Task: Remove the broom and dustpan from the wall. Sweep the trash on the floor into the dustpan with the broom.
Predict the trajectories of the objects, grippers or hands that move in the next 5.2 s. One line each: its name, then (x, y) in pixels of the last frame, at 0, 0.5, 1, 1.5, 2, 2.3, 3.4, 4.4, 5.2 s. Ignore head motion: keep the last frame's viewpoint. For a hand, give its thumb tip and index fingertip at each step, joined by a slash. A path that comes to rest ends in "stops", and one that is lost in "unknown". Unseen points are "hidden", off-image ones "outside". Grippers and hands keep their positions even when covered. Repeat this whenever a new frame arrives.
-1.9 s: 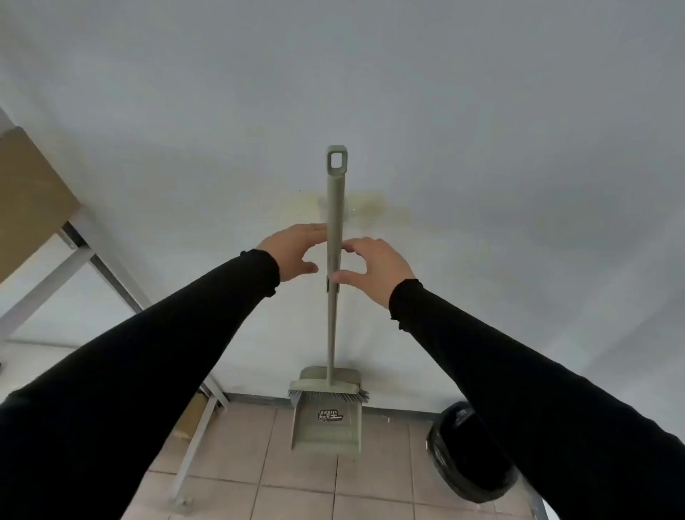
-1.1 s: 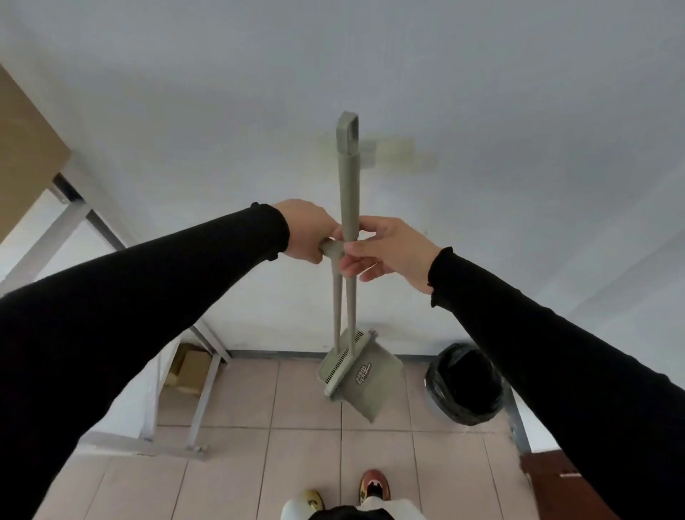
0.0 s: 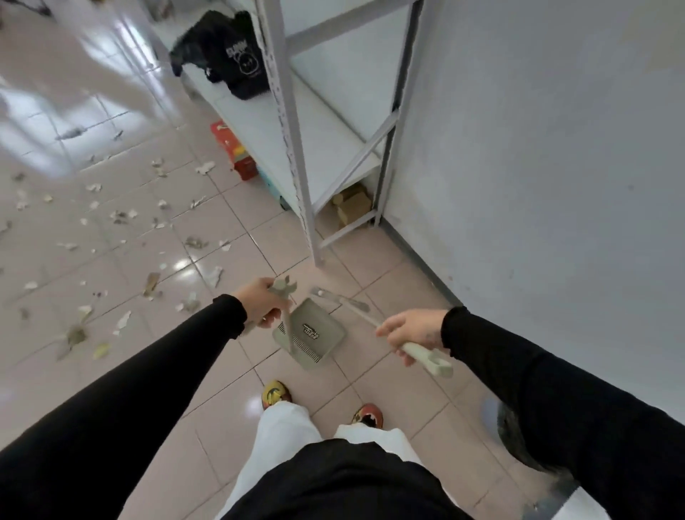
grey-green broom: (375, 321) (255, 301) (213, 269) (178, 278) (148, 288) (134, 294) (170, 204) (156, 231) (42, 326)
long-handled grey-green dustpan: (307, 332) (191, 352) (137, 328) (121, 312) (95, 319) (87, 313) (131, 237) (116, 253) outside
left hand: (286, 307)/(285, 304) (136, 344)/(135, 335) (61, 314)/(64, 324) (41, 286)/(46, 295) (26, 299)/(33, 307) (19, 299)/(23, 306) (73, 210)/(76, 215) (53, 230)/(59, 238) outside
right hand: (390, 344)/(375, 335) (273, 328)/(272, 314) (228, 285)/(226, 281) (191, 287)/(195, 290) (158, 298)/(160, 296) (150, 312)/(150, 306) (181, 209)/(180, 209) (165, 232)/(167, 238) (42, 350)/(50, 339)

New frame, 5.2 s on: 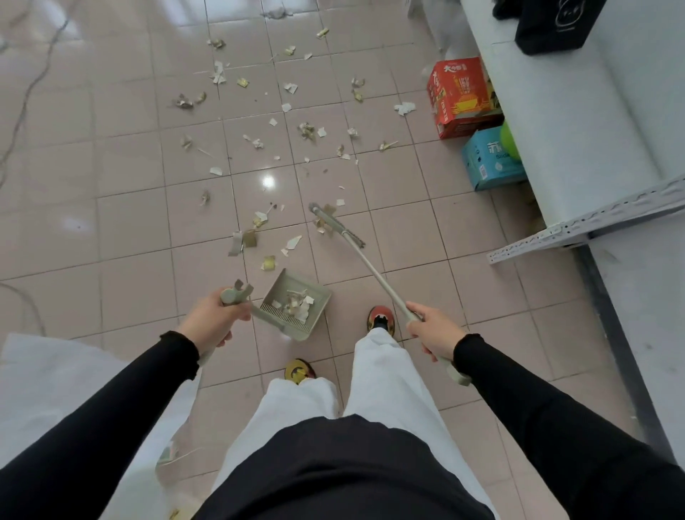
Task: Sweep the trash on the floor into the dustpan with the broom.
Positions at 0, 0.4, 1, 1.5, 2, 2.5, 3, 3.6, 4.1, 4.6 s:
grey-green broom: (385, 285) (329, 277) (318, 302) (344, 290) (385, 191) (397, 238) (382, 245) (318, 285) (301, 291) (281, 254)
long-handled grey-green dustpan: (289, 306) (242, 316) (234, 306) (250, 288) (309, 229) (316, 216) (314, 217) (195, 263) (120, 282) (138, 263)
left hand: (248, 303)/(249, 303) (194, 307)/(195, 312) (193, 287)/(194, 294) (216, 274)/(215, 277) (280, 207)/(278, 214) (293, 200)/(290, 204) (285, 214)/(281, 216) (127, 260)/(130, 258) (54, 279)/(55, 276) (86, 254)/(91, 255)
right hand: (415, 325)/(401, 307) (347, 311)/(344, 309) (354, 336)/(340, 333) (377, 332)/(361, 313) (401, 214)/(395, 214) (441, 264)/(425, 252) (420, 275)/(408, 262) (358, 326)/(350, 307) (353, 327)/(344, 303) (306, 292)/(304, 275)

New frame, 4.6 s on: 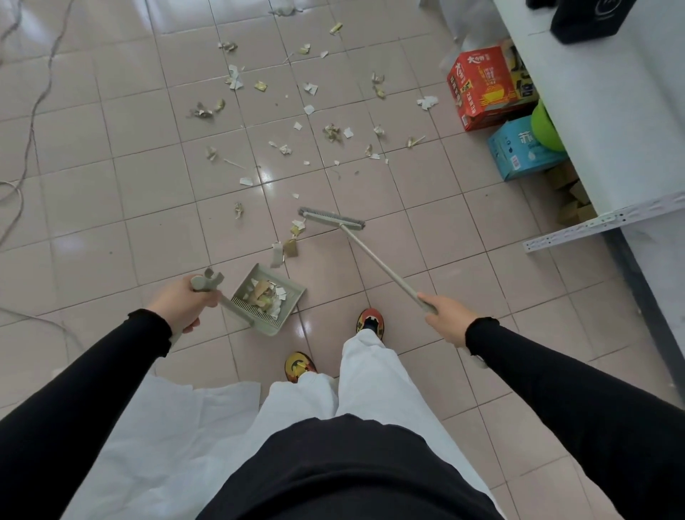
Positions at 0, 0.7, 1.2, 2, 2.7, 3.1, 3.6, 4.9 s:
grey-green broom: (392, 274) (352, 307) (333, 314) (327, 306) (318, 313) (361, 242) (358, 244) (310, 181)
long-handled grey-green dustpan: (262, 300) (260, 295) (257, 301) (253, 303) (245, 300) (267, 255) (282, 219) (175, 184)
left hand: (216, 298)/(216, 298) (211, 274)/(209, 276) (209, 275)/(208, 279) (207, 291)/(205, 294) (201, 293)/(202, 291) (224, 245)/(223, 244) (250, 193)/(247, 196) (100, 154)/(108, 150)
right hand: (430, 313)/(417, 293) (398, 343)/(376, 331) (376, 342)/(361, 344) (363, 338)/(352, 335) (355, 342)/(345, 331) (383, 276)/(374, 267) (395, 262)/(382, 256) (322, 211)/(321, 213)

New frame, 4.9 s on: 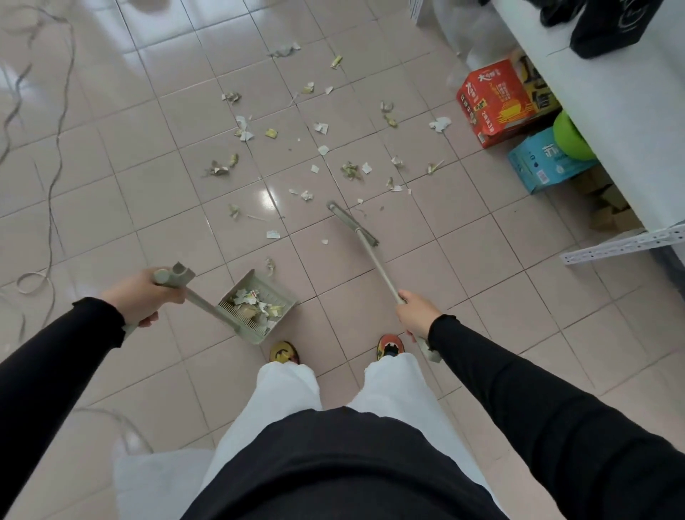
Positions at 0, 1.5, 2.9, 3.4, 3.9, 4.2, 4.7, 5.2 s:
grey-green broom: (382, 273) (325, 298) (467, 208) (471, 232) (546, 138) (547, 140) (567, 99) (526, 97)
long-handled grey-green dustpan: (254, 308) (241, 273) (402, 186) (397, 183) (470, 136) (498, 117) (510, 103) (498, 108)
left hand: (181, 297)/(186, 289) (199, 252)/(201, 251) (373, 162)/(369, 165) (376, 164)/(372, 165) (446, 121)/(442, 123) (478, 99)/(475, 103) (487, 95)/(483, 99) (472, 101)/(471, 104)
right hand: (405, 308)/(397, 303) (350, 346)/(350, 323) (494, 235)/(474, 231) (506, 269)/(492, 252) (564, 165)/(553, 158) (575, 164)/(556, 166) (589, 121)/(570, 121) (545, 123)/(536, 132)

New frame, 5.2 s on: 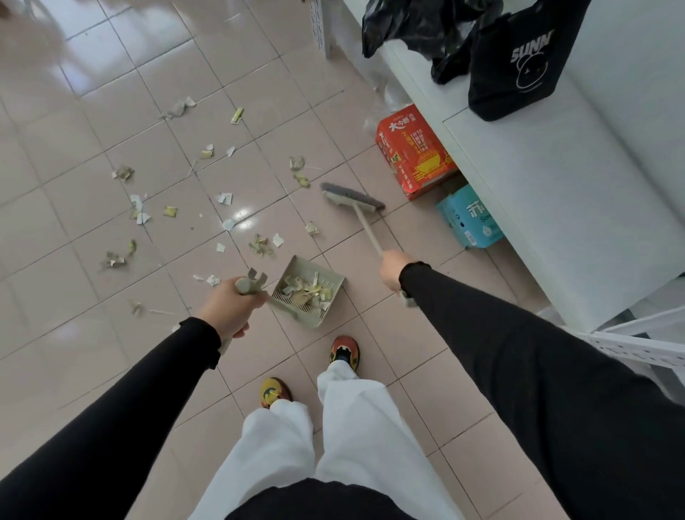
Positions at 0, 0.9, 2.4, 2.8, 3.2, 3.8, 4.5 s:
grey-green broom: (371, 235) (358, 355) (155, 446) (110, 420) (88, 478) outside outside
long-handled grey-green dustpan: (304, 292) (280, 334) (29, 508) outside outside outside outside
left hand: (262, 294)/(264, 296) (242, 326)/(242, 329) outside outside outside outside outside
right hand: (392, 272)/(390, 275) (407, 391)/(386, 375) (176, 499)/(179, 463) (120, 468)/(135, 450) outside/(125, 498) outside outside

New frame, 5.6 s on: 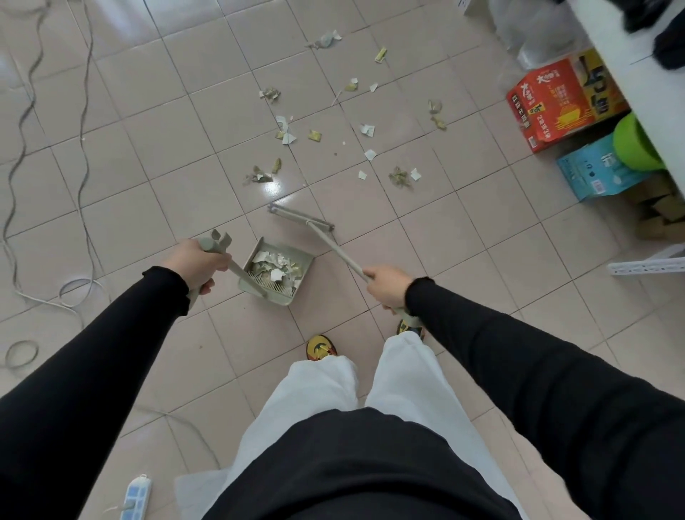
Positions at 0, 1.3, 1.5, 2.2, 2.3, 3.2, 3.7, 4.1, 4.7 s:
grey-green broom: (346, 257) (515, 159) (512, 185) (525, 199) (519, 179) (507, 155) (499, 174) (493, 175) (544, 89)
long-handled grey-green dustpan: (274, 272) (451, 162) (457, 157) (450, 154) (445, 151) (422, 128) (428, 138) (437, 139) (461, 72)
left hand: (227, 259)/(226, 259) (419, 146)/(418, 145) (434, 140)/(431, 142) (425, 145)/(422, 147) (415, 143)/(411, 143) (400, 113)/(396, 118) (403, 122)/(399, 126) (409, 124)/(405, 127) (441, 53)/(436, 56)
right hand: (376, 283)/(360, 278) (537, 190)/(522, 187) (545, 206)/(526, 202) (565, 228)/(541, 216) (559, 213)/(539, 200) (553, 172)/(529, 169) (547, 198)/(521, 195) (533, 200)/(508, 196) (569, 124)/(558, 116)

